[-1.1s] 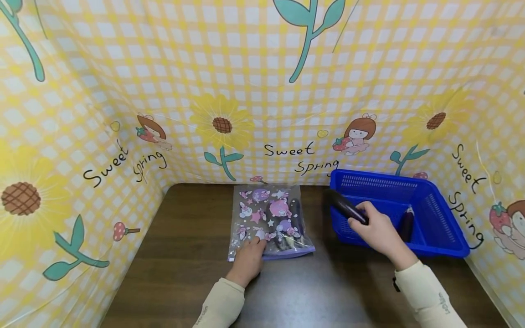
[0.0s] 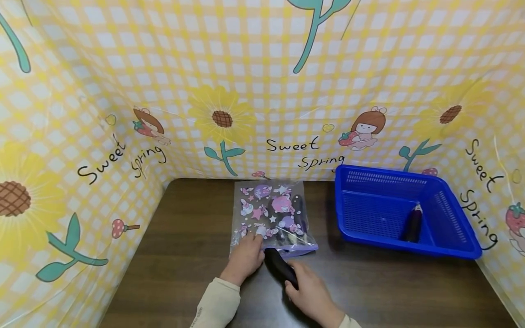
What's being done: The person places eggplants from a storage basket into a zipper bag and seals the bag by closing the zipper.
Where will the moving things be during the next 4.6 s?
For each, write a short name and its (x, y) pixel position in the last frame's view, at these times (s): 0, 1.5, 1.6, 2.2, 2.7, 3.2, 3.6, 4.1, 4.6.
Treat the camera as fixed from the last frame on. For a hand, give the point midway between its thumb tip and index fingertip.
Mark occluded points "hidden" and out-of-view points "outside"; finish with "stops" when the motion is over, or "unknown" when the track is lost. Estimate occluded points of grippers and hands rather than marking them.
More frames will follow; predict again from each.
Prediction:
dark purple eggplant: (283, 271) (277, 259) (276, 256) (271, 245) (269, 236) (268, 233) (268, 231) (267, 229) hidden
right hand: (278, 270) (276, 266) (275, 270) (270, 268) (264, 259) (265, 262) (263, 269) (260, 265) (264, 263)

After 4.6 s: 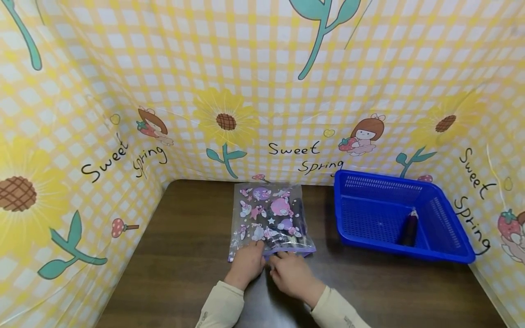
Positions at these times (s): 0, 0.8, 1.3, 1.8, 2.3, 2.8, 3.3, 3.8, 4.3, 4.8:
dark purple eggplant: (409, 230) (409, 230) (409, 230) (404, 235) (392, 226) (392, 222) (397, 225) (388, 235) (372, 245) (352, 266)
right hand: (265, 265) (344, 214) (390, 221) (391, 231) (378, 227) (375, 224) (377, 220) (368, 231) (352, 243) (330, 258)

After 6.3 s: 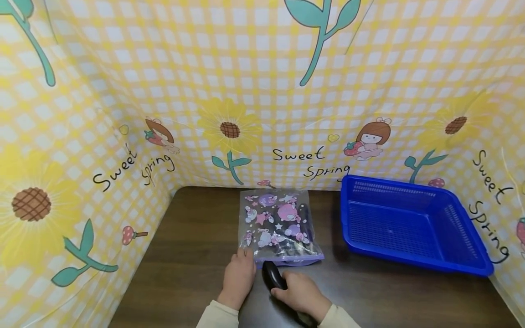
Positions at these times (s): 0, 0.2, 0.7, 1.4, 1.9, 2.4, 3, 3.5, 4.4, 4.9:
dark purple eggplant: (282, 290) (279, 287) (275, 277) (273, 274) (270, 269) (268, 260) (269, 261) (265, 247) (262, 243) hidden
left hand: (242, 257) (241, 256) (240, 256) (240, 256) (240, 255) (241, 255) (240, 256) (241, 257) (231, 259) (234, 254)
right hand: (268, 287) (264, 282) (260, 267) (263, 289) (265, 289) (260, 281) (259, 294) (250, 290) (255, 289) (244, 278)

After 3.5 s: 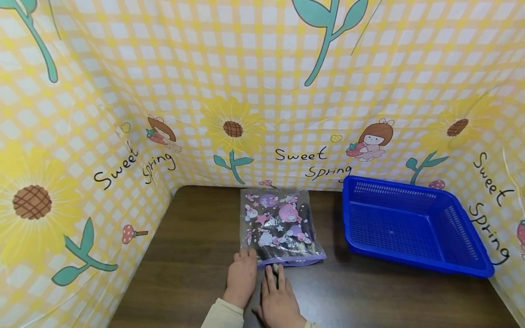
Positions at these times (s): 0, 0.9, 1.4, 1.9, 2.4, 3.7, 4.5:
left hand: (243, 257) (233, 259) (235, 254) (234, 256) (234, 254) (244, 270) (242, 272)
right hand: (251, 290) (257, 290) (246, 278) (237, 270) (238, 270) (245, 271) (253, 269)

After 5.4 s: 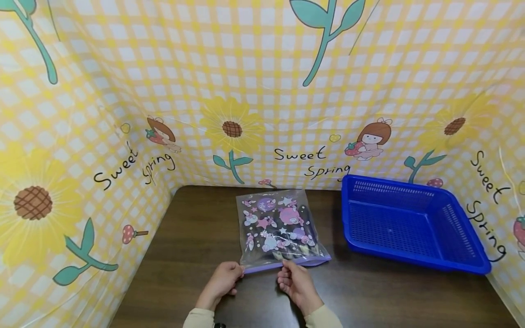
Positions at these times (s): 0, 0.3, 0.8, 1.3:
right hand: (275, 263) (287, 261) (305, 261) unknown

